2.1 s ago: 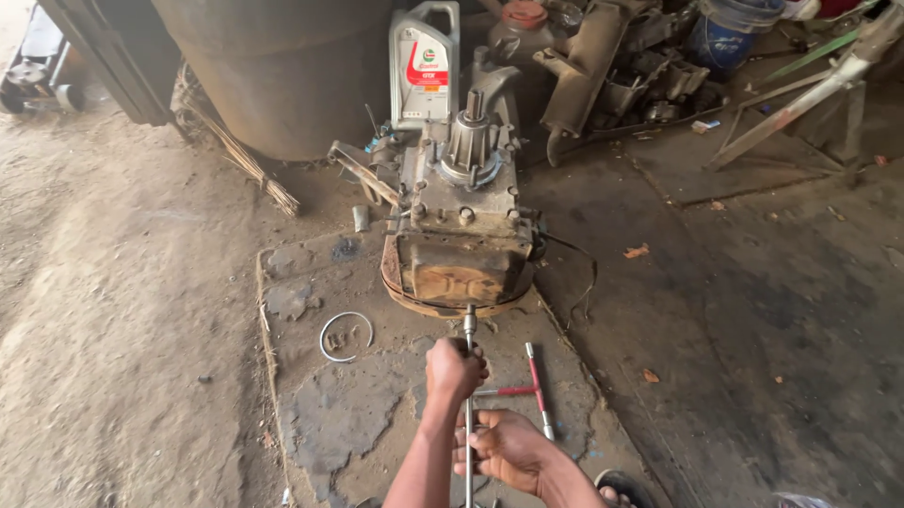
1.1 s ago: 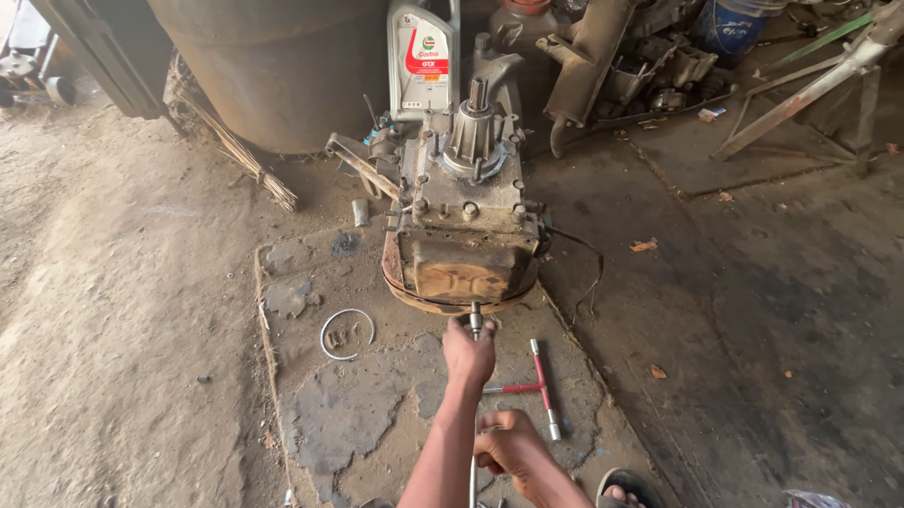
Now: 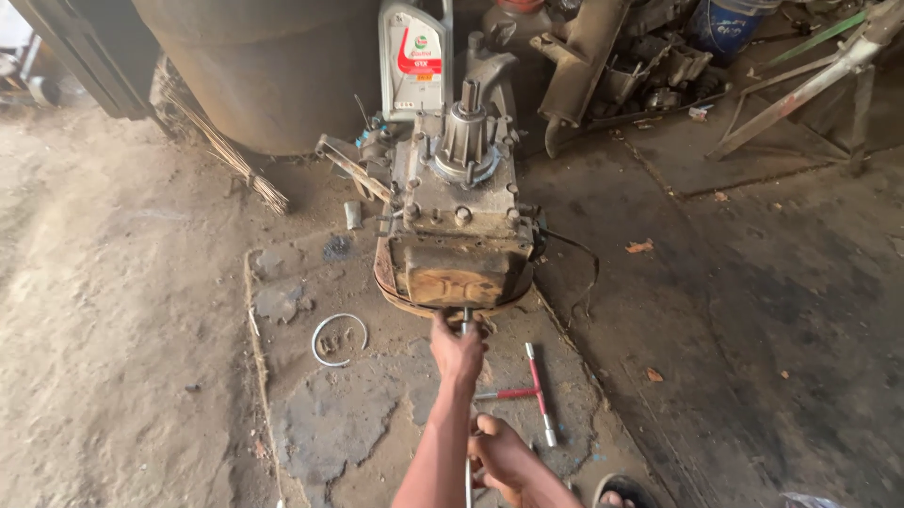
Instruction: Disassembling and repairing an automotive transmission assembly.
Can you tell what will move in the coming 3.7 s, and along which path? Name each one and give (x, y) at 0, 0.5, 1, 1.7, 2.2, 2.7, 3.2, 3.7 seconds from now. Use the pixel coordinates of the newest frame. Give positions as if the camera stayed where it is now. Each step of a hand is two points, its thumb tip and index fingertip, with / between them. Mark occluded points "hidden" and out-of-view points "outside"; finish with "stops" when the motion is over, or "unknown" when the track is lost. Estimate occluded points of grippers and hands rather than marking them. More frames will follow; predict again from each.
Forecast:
long silver T-handle socket wrench: (468, 423) (479, 444) (461, 442) (448, 405) (440, 411) (433, 427) (456, 419) (465, 404)
left hand: (475, 319)/(451, 309) (478, 339)/(470, 340) (440, 350)/(426, 349) (431, 315)/(427, 298) (431, 310)/(418, 297) (439, 320)/(430, 301) (429, 310)/(426, 303) (427, 301)/(431, 299)

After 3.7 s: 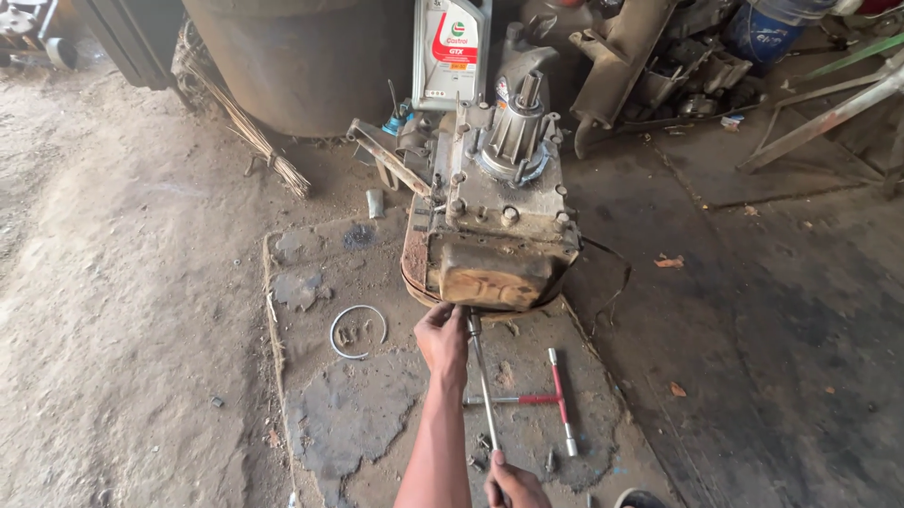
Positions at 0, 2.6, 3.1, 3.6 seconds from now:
long silver T-handle socket wrench: (489, 409) (464, 412) (453, 420) (450, 410)
left hand: (461, 303)/(464, 300) (466, 313)/(462, 307) (458, 316)/(477, 318) (459, 302)/(479, 309)

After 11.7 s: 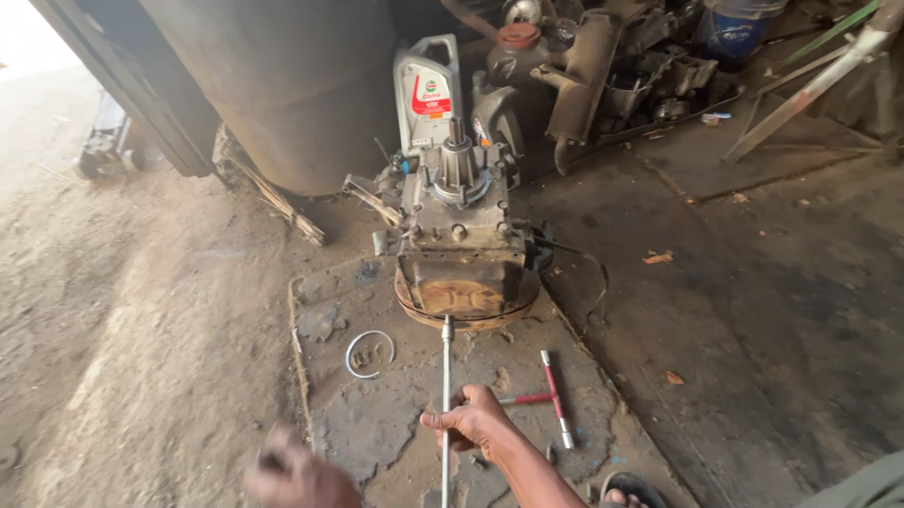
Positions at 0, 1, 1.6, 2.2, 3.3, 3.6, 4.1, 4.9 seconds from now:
long silver T-handle socket wrench: (446, 416) (454, 400) (463, 410) (460, 492) (450, 501) stops
left hand: (291, 408)/(294, 422) (461, 343)/(441, 318) (460, 339)/(454, 325) (465, 380)/(466, 356) (493, 501)/(485, 496) (458, 383)/(450, 377) (389, 263)/(386, 262) (401, 300)/(439, 302)
right hand: (432, 418)/(447, 412) (453, 422)/(447, 411) (460, 432)/(463, 425) (496, 504)/(501, 503) (562, 498)/(561, 463) outside/(553, 478) (531, 323)/(533, 316) (520, 293)/(486, 306)

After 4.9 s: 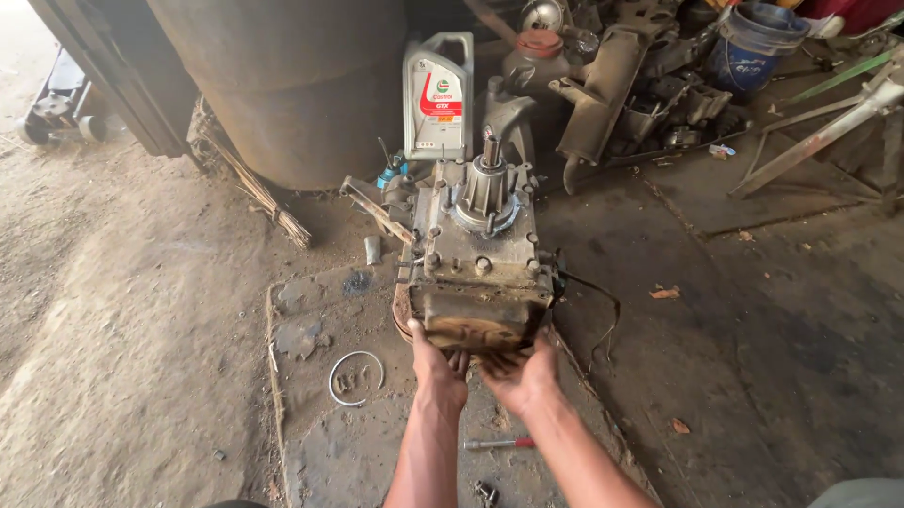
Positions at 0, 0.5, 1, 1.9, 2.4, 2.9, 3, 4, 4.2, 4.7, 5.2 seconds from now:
left hand: (407, 327)/(445, 328) (407, 333)/(455, 339) (391, 288)/(390, 288) (393, 279)/(404, 273) (398, 299)/(408, 299) (399, 313)/(407, 315) (400, 318)/(418, 315) (422, 323)/(424, 312) (417, 317)/(420, 313) (418, 315)/(421, 311) (426, 310)/(422, 303)
right hand: (541, 331)/(501, 341) (539, 328)/(511, 340) (551, 299)/(547, 282) (557, 294)/(552, 286) (559, 291)/(556, 281) (568, 276)/(560, 273) (543, 309)/(540, 309) (581, 284)/(611, 278) (580, 286)/(584, 269) (575, 336)/(566, 291) (609, 328)/(606, 288)

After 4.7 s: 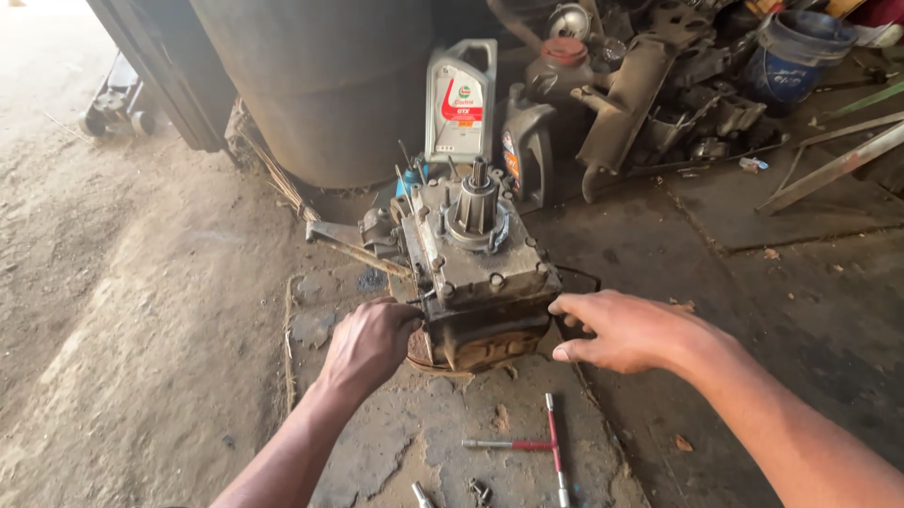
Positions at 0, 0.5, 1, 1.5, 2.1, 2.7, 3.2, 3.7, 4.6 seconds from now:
left hand: (412, 322)/(416, 318) (421, 317)/(419, 309) (412, 310)/(414, 320) (396, 303)/(396, 300) (420, 291)/(406, 299) (412, 291)/(401, 297) (404, 283)/(404, 288) (404, 291)/(402, 286) (387, 295)/(384, 271)
right hand: (561, 355)/(560, 308) (600, 349)/(603, 307) (568, 351)/(565, 277) (569, 350)/(564, 279) (564, 356)/(563, 284) (563, 356)/(562, 283) (564, 353)/(567, 282) (565, 352)/(568, 281) (658, 365)/(661, 311)

